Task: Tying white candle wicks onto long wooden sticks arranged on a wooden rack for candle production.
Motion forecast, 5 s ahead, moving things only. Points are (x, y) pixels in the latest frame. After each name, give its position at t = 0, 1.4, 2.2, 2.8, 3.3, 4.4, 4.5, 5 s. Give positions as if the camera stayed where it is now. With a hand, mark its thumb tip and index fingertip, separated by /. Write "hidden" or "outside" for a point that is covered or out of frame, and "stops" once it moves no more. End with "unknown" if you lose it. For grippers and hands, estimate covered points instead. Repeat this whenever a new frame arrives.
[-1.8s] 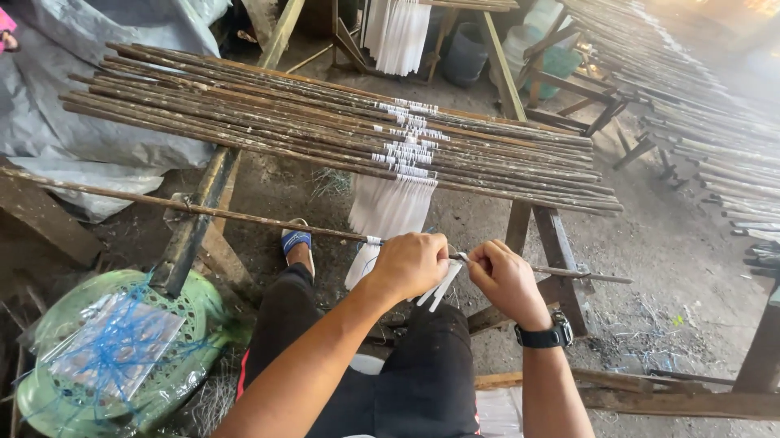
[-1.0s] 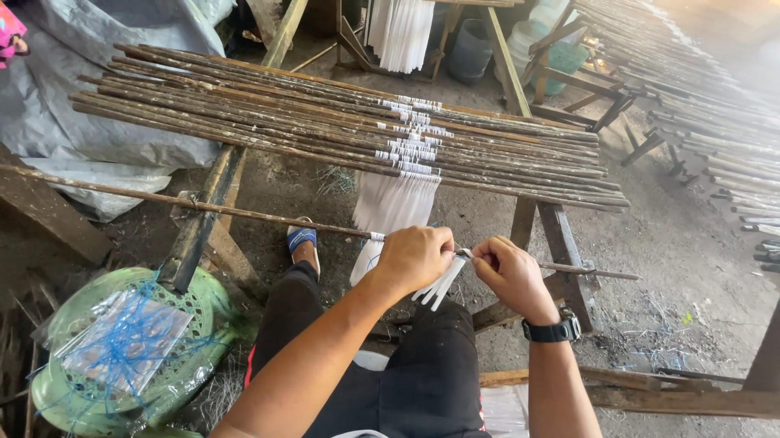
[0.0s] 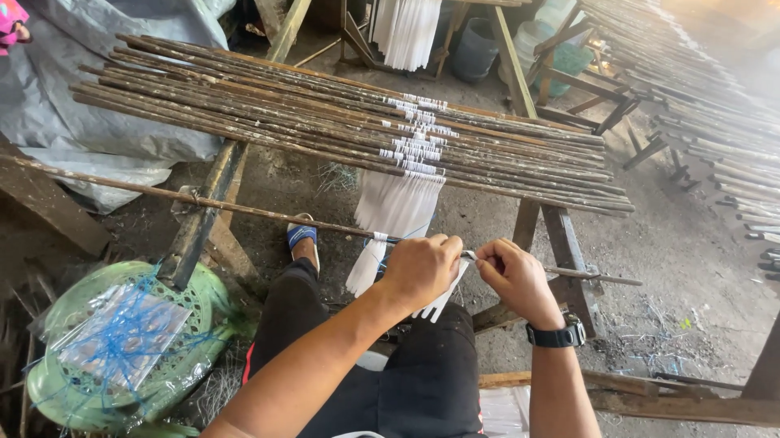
blue string: (467, 255) (473, 254) (464, 251) (488, 248) (544, 265) (507, 299) (481, 281) (478, 291)
small bundle of white candles: (444, 292) (455, 271) (442, 282) (460, 269) stops
left hand: (453, 259)/(448, 263) (464, 250)/(457, 254) (454, 255)/(455, 249) (473, 248)/(467, 249) (539, 270)/(538, 268) (501, 299)/(496, 300) (492, 320)/(487, 320) (464, 324)/(464, 329)
right hand: (476, 265)/(480, 263) (481, 266)/(482, 251) (477, 260)/(481, 258) (537, 261)/(535, 266) (553, 275)/(551, 280) (539, 299)/(527, 300) (498, 311)/(490, 302) (471, 314)/(470, 323)

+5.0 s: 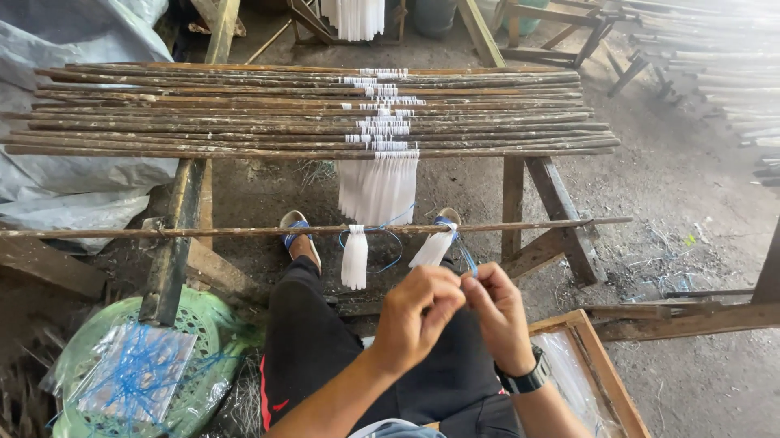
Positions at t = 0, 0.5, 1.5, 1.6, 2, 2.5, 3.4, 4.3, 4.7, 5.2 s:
blue string: (468, 258) (491, 254) (494, 252) (495, 252) (489, 239) (483, 242) (464, 266) (464, 273) (460, 272) (454, 273)
left hand: (457, 296)/(458, 300) (492, 244)/(491, 238) (494, 241)/(490, 243) (493, 246)/(488, 248) (483, 236)/(483, 248) (476, 230)/(479, 242) (450, 315)/(449, 298) (458, 309)/(454, 312) (453, 304)/(450, 307) (443, 301)/(438, 310)
right hand: (467, 280)/(468, 290) (504, 261)/(498, 264) (504, 262)/(496, 263) (507, 261)/(498, 263) (492, 243)/(495, 247) (487, 242)/(487, 241) (471, 296)/(464, 298) (462, 307)/(453, 307) (456, 306)/(451, 310) (448, 308)/(451, 315)

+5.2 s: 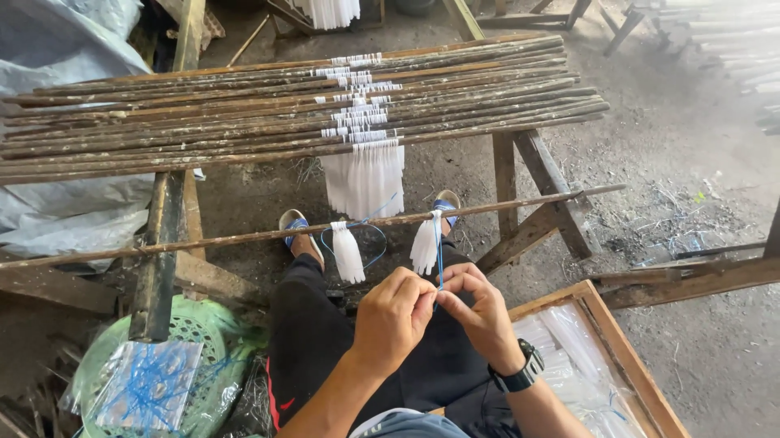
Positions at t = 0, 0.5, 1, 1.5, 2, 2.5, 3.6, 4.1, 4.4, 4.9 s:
blue string: (440, 258) (446, 259) (448, 258) (449, 259) (445, 259) (443, 259) (447, 257) (451, 252) (467, 241) (484, 239)
left hand: (430, 288)/(425, 297) (427, 298)/(423, 282) (454, 306)/(449, 302) (444, 310)/(459, 302) (443, 303)/(446, 308) (443, 301)/(444, 306) (444, 304)/(458, 299) (455, 303)/(454, 304) (457, 239)/(454, 247) (484, 238)/(476, 236)
right hand: (438, 293)/(442, 300) (455, 292)/(450, 300) (460, 291)/(458, 303) (458, 290)/(450, 302) (453, 292)/(443, 299) (450, 291)/(433, 295) (459, 287)/(444, 294) (462, 272)/(464, 290) (474, 254)/(471, 263) (493, 255)/(490, 261)

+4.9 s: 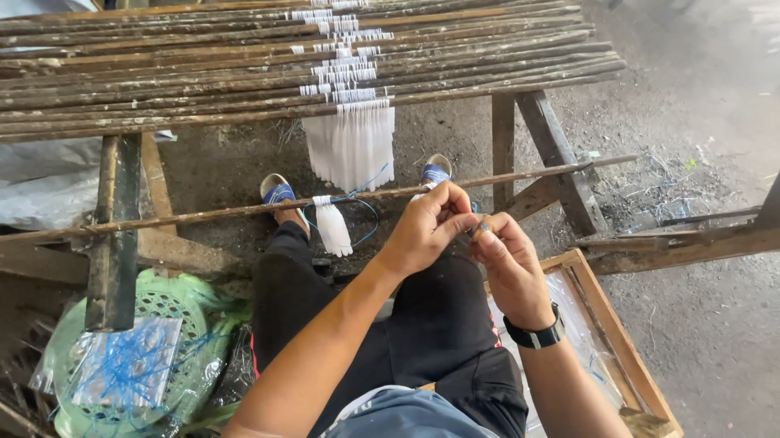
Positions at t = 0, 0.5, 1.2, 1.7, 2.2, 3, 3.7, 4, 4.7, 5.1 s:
dark wooden stick with candle bundles: (290, 204) (290, 204) (290, 204) (290, 204) (290, 204) (290, 204) (290, 204) (290, 204) (262, 208) (268, 199)
blue string: (477, 217) (470, 218) (450, 200) (451, 203) (457, 206) (461, 215) (435, 199) (430, 196) (437, 200) (441, 202)
left hand: (476, 215)/(467, 213) (465, 211)/(463, 219) (445, 190)/(449, 202) (447, 195)/(451, 205) (447, 213)/(454, 197) (446, 205)/(440, 206) (437, 193)/(436, 194) (434, 234)/(428, 205) (312, 207)/(310, 202) (313, 204)/(294, 191)
right hand: (486, 234)/(482, 240) (485, 206)/(481, 216) (452, 200)/(457, 198) (450, 203)/(457, 201) (469, 201)/(468, 204) (499, 213)/(494, 216) (431, 208)/(436, 192) (456, 184)/(452, 176) (422, 200)/(429, 182) (440, 170)/(420, 175)

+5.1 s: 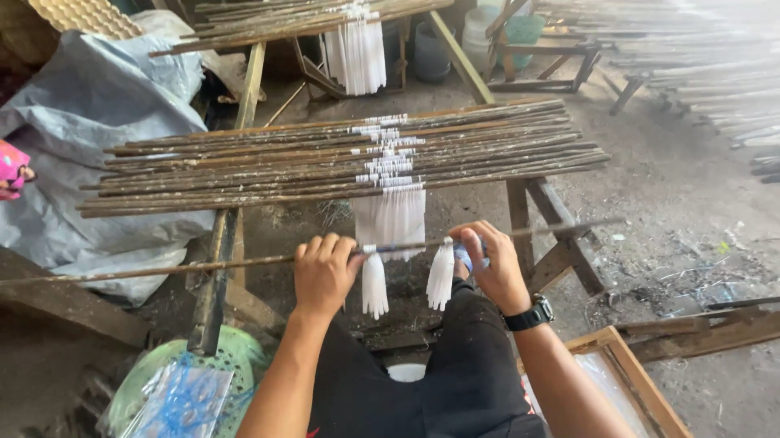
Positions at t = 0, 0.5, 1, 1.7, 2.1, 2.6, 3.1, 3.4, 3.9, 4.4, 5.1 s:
dark wooden stick with candle bundles: (335, 253) (356, 217) (356, 215) (356, 215) (356, 215) (356, 215) (357, 221) (356, 200) (347, 201) stops
light wooden stick with hanging candles: hidden (371, 188) (371, 188) (371, 187) (374, 200) (374, 214) (367, 118) (348, 77) (381, 240) (387, 251) (378, 251)
blue string: (466, 253) (444, 229) (426, 208) stops
small bundle of white candles: (440, 275) (439, 220) (416, 236) (416, 236) (416, 236) (416, 236) (417, 240) (411, 236) (406, 224) stops
wide bunch of white candles: hidden hidden hidden (406, 198) (407, 208) (403, 241) (405, 148) (395, 120) (423, 259) (416, 277) (421, 271)
left hand: (365, 261)/(351, 251) (385, 219)/(362, 218) (345, 198)/(338, 184) (349, 195)/(340, 187) (353, 202)/(337, 210) (366, 209)/(356, 219) (347, 122)/(326, 128) (311, 97)/(285, 106) (368, 246)/(352, 244) (378, 253)/(354, 256) (413, 267)/(403, 254)
right hand: (464, 230)/(449, 235) (403, 226)/(395, 223) (475, 219)/(479, 191) (462, 216)/(466, 202) (463, 205)/(466, 186) (454, 209)/(460, 200) (462, 219)/(459, 213) (451, 197)/(449, 193) (511, 222)/(500, 199) (520, 236)/(510, 238) (428, 267)/(437, 270)

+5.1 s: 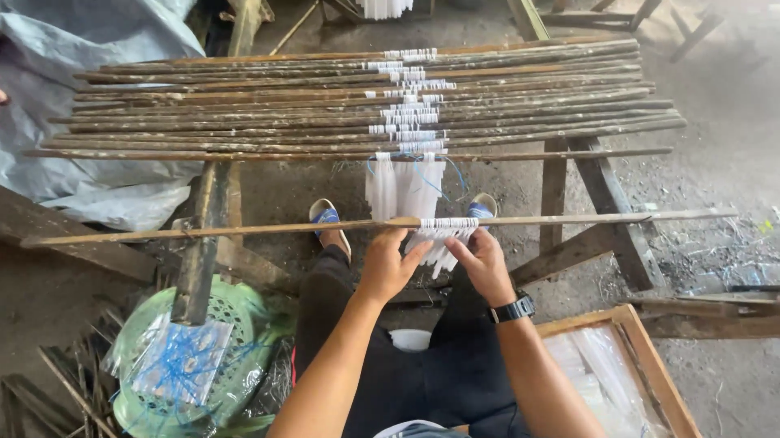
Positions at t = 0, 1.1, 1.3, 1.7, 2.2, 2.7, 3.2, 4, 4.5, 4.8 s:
wide bunch of white candles: (439, 245) (444, 249) (446, 255) (450, 257) (445, 258) (440, 254) (441, 253) (437, 253) (437, 253) (440, 259)
left hand: (430, 242)/(419, 224) (445, 240)/(434, 224) (450, 241)/(429, 253) (456, 242)/(425, 252) (456, 248)/(428, 253) (458, 243)/(438, 248) (458, 243)/(432, 250) (454, 245)/(436, 246) stops
right hand: (446, 240)/(456, 243) (457, 245)/(462, 238) (457, 251)/(463, 245) (470, 256)/(467, 244) (460, 257)/(465, 248) (467, 244)/(473, 236) (453, 246)/(461, 243) (486, 261)/(486, 246) (482, 258)/(482, 247) (455, 251)/(455, 242)

